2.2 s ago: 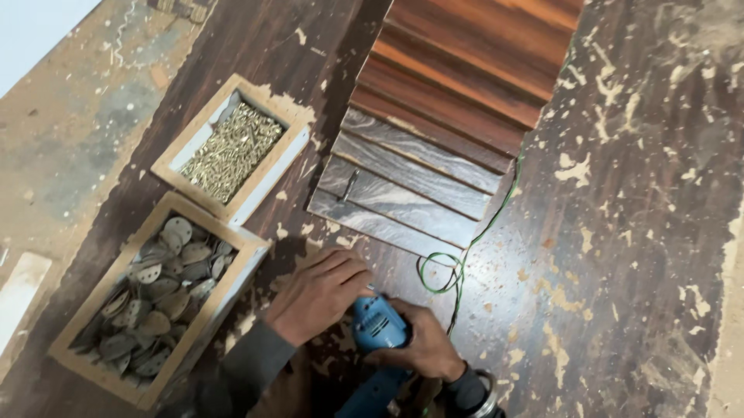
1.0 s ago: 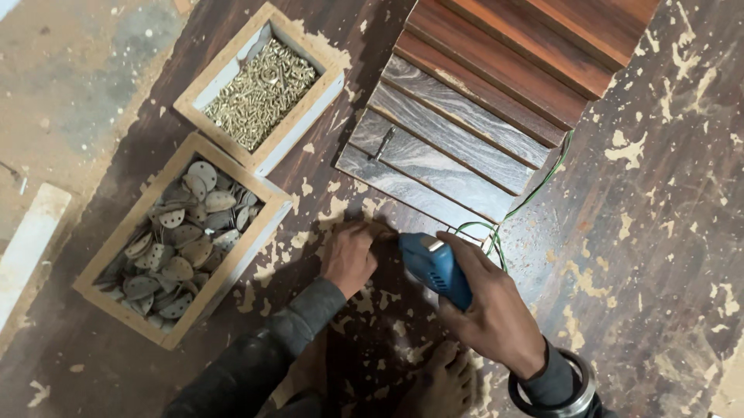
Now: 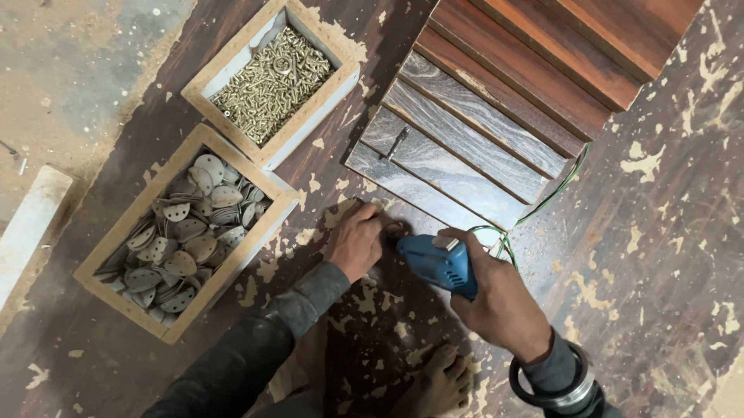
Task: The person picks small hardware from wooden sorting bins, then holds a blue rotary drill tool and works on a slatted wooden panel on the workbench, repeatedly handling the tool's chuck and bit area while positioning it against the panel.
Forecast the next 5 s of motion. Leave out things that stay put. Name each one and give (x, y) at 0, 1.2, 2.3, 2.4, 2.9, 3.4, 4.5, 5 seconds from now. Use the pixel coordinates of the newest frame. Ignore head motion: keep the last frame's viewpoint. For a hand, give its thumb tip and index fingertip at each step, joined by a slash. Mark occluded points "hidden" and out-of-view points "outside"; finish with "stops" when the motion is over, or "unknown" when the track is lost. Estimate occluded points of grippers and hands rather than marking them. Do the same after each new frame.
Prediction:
blue electric drill: (439, 262) (430, 252) (424, 264) (426, 252) (433, 248) (438, 261) (493, 275) (436, 280)
left hand: (382, 226)/(389, 214) (414, 197)/(422, 169) (413, 184)/(424, 169) (396, 190)/(415, 168) (460, 287)/(454, 218) (468, 300)/(461, 222) (400, 298)/(392, 259) (411, 246)/(416, 230)
right hand: (459, 297)/(441, 230) (449, 285)/(431, 218) (438, 300)/(424, 230) (447, 289)/(437, 224) (443, 291)/(440, 216) (445, 297)/(445, 232) (494, 308)/(510, 257) (449, 315)/(436, 287)

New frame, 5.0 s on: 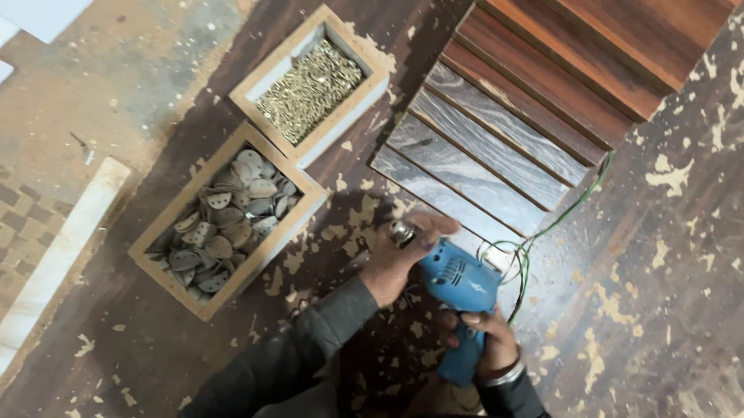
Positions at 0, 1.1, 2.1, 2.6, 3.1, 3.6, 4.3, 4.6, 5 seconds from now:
blue electric drill: (458, 280) (421, 283) (375, 274) (383, 269) (385, 255) (395, 262) (409, 287) stops
left hand: (435, 242)/(441, 230) (431, 283)/(437, 253) (398, 259)/(388, 254) (410, 259)/(397, 258) (410, 245)/(404, 244) (423, 244)/(412, 253) (400, 234)/(405, 254) (393, 228)/(406, 254) (400, 228)/(402, 261)
right hand: (469, 316)/(457, 290) (443, 310)/(406, 306) (419, 279)/(415, 247) (432, 258)/(428, 233) (435, 255)/(429, 235) (468, 240)/(457, 219) (461, 244)/(455, 233) (459, 245)/(453, 237) (456, 247)/(449, 238)

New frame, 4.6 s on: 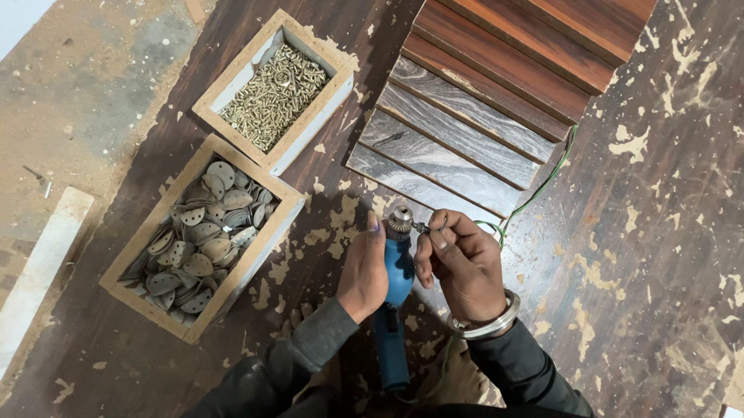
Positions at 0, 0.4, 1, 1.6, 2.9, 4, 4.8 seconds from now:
blue electric drill: (395, 274) (397, 279) (398, 282) (401, 284) (421, 239) (419, 259) (422, 269)
metal chuck key: (428, 229) (428, 231) (432, 232) (439, 235) hidden (480, 209) (473, 205)
left hand: (374, 225)/(390, 250) (381, 225)/(387, 258) (388, 231)/(399, 252) (392, 234)/(392, 263) (445, 178)/(426, 209) (419, 192)/(408, 228) (435, 205)/(415, 239)
right hand: (440, 234)/(433, 227) (438, 236)/(430, 228) (441, 232)/(426, 223) (449, 242)/(443, 229) (483, 175)/(505, 209) (498, 206)/(470, 200) (485, 214)/(463, 202)

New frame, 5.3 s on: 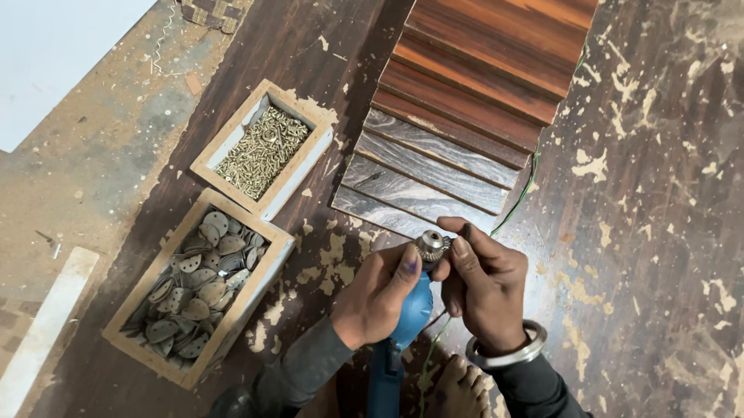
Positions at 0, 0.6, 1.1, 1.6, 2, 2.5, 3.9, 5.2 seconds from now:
blue electric drill: (410, 309) (402, 315) (436, 329) (422, 307) (417, 318) (407, 324) (406, 329) (424, 337)
metal chuck key: (456, 242) (449, 252) (474, 266) (461, 249) hidden hidden hidden hidden
left hand: (413, 256)/(406, 286) (400, 255)/(401, 278) (430, 263)/(446, 287) (420, 249)/(409, 282) (413, 256)/(403, 291) (401, 255)/(395, 290) (402, 268)/(397, 303) (420, 277)/(420, 311)
right hand: (464, 244)/(446, 227) (453, 248)/(454, 267) (593, 250)/(529, 153) (492, 212)/(466, 247) (456, 221)/(453, 255) (434, 235)/(443, 275) (454, 221)/(448, 263) (455, 229)/(465, 269)

